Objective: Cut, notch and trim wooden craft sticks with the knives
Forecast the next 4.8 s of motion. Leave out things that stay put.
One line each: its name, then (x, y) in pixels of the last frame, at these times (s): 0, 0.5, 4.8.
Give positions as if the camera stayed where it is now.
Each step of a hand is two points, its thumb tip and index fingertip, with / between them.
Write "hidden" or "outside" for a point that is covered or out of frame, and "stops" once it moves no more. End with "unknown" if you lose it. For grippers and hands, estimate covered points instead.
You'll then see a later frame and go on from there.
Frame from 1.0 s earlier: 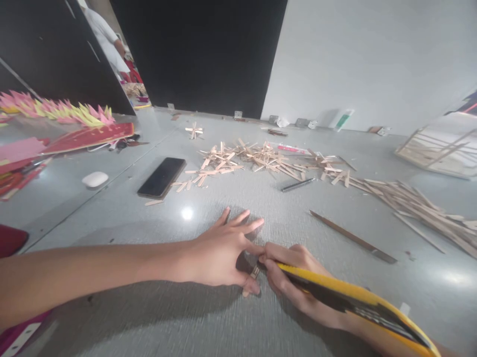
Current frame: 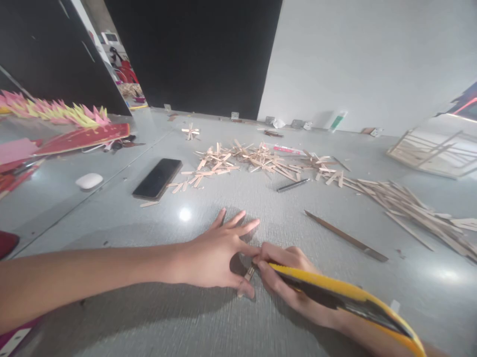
yellow utility knife: (337, 297) (338, 315) (281, 263)
notched wooden craft stick: (249, 274) (249, 273) (276, 276)
left hand: (260, 307)/(267, 268) (260, 302)/(265, 269) (246, 282)/(255, 294)
right hand: (258, 270)/(269, 279) (266, 277)/(271, 283) unknown

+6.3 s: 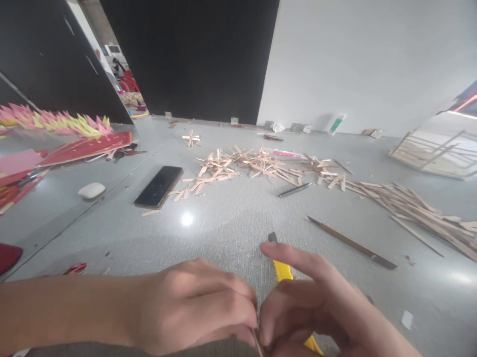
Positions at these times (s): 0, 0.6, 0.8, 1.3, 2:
notched wooden craft stick: (257, 340) (259, 351) (258, 353) (257, 340) (257, 340)
left hand: (255, 344)/(251, 342) (263, 356)/outside outside (257, 337)/(253, 321) (248, 319)/(250, 328)
right hand: (275, 348)/(260, 247) outside/(271, 233) outside/(273, 231) (272, 351)/(293, 208) (277, 347)/(317, 213)

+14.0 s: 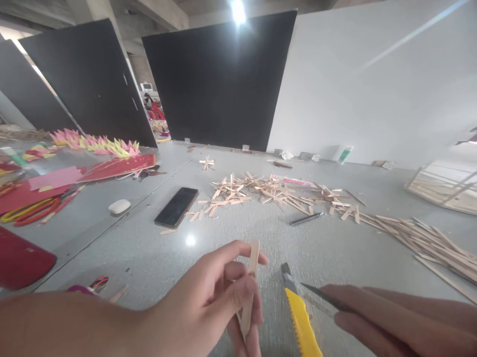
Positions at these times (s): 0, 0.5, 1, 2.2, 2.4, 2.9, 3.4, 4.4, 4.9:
yellow utility knife: (301, 322) (301, 322) (301, 322) (354, 324) (343, 333) (374, 328) (372, 340) (359, 324) (354, 319)
notched wooden craft stick: (250, 287) (255, 279) (260, 306) (242, 344) (249, 333) (264, 307) (264, 313) (268, 317) (268, 317)
slim wood-handled carving knife: hidden hidden (346, 302) (358, 291) stops
left hand: (265, 275)/(267, 271) (270, 302)/(262, 249) (259, 301)/(242, 328) (256, 335)/(251, 323) (241, 317)/(251, 324) (269, 304)/(264, 304) (260, 295)/(259, 304) outside/(284, 299) (273, 347)/(285, 308)

